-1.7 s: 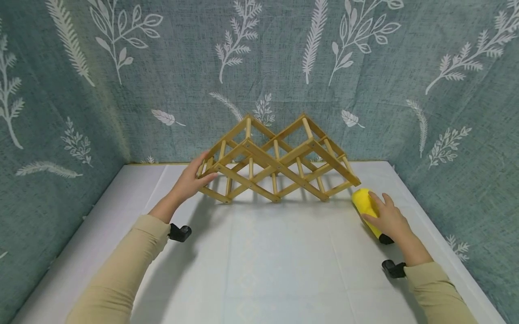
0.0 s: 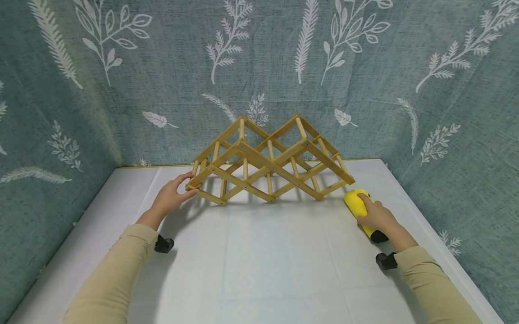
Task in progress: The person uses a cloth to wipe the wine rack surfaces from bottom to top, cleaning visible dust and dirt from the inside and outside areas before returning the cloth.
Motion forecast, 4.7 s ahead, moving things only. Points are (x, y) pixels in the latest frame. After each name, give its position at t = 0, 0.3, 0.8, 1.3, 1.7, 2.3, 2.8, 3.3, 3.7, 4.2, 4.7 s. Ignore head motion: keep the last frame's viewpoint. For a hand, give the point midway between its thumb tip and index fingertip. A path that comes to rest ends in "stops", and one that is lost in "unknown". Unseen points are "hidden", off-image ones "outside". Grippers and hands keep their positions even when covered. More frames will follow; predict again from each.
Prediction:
yellow cloth with black edge: (365, 215) (361, 214) (335, 219) (338, 214) (356, 203) (340, 209) (337, 210) (330, 211) (324, 211) (342, 190) (365, 198)
right hand: (352, 207) (346, 203) (319, 212) (324, 203) (344, 191) (327, 197) (324, 199) unknown

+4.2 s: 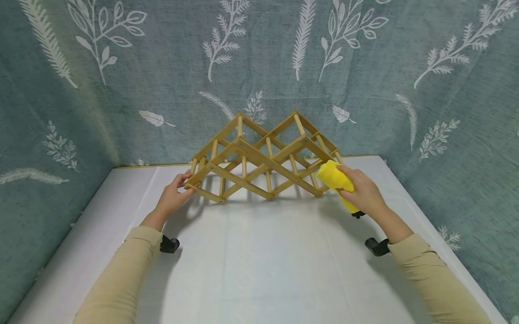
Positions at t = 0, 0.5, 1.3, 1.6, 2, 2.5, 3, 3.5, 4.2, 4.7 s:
yellow cloth with black edge: (341, 187) (364, 195) (309, 160) (313, 162) (357, 198) (323, 174) (302, 176) (332, 218) (288, 194) (242, 162)
right hand: (331, 178) (355, 181) (300, 151) (306, 152) (349, 183) (315, 162) (293, 165) (320, 204) (277, 181) (235, 156)

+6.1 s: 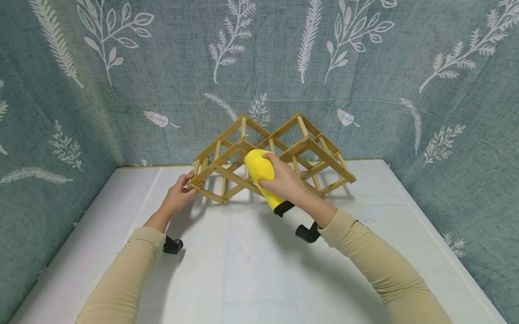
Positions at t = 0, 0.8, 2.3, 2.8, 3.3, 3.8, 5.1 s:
yellow cloth with black edge: (268, 182) (288, 218) (273, 216) (227, 190) (240, 205) (247, 213) (297, 219)
right hand: (256, 168) (273, 207) (256, 202) (216, 178) (226, 193) (235, 201) (280, 206)

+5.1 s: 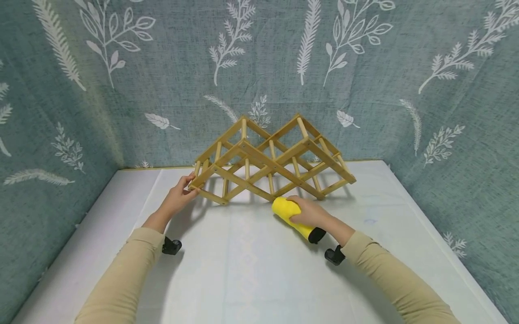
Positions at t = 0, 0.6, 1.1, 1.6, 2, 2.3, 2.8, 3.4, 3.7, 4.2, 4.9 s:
yellow cloth with black edge: (298, 220) (324, 191) (359, 182) (344, 203) (350, 207) (356, 210) (364, 202) (336, 207) (342, 201) (369, 202) (365, 203)
right hand: (280, 207) (311, 179) (344, 172) (333, 191) unknown

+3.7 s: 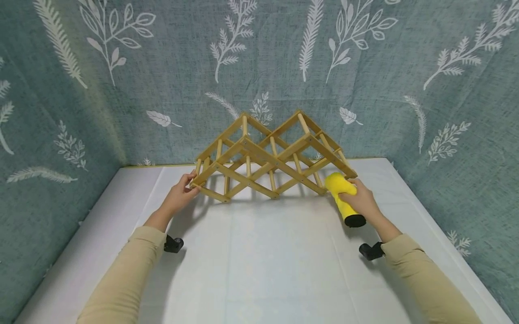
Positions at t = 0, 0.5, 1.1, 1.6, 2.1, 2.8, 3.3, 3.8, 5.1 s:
yellow cloth with black edge: (345, 199) (372, 201) (368, 202) (308, 214) (288, 203) (305, 196) (318, 190) (336, 183) (369, 167)
right hand: (336, 187) (354, 189) (357, 187) (297, 199) (280, 192) unknown

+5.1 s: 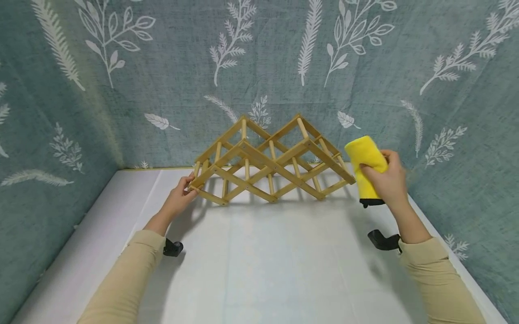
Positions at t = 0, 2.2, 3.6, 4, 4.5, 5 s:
yellow cloth with black edge: (367, 170) (294, 184) (328, 155) (277, 214) (281, 194) (286, 169)
right hand: (360, 158) (289, 172) (315, 152) (268, 203) (274, 183) (282, 159)

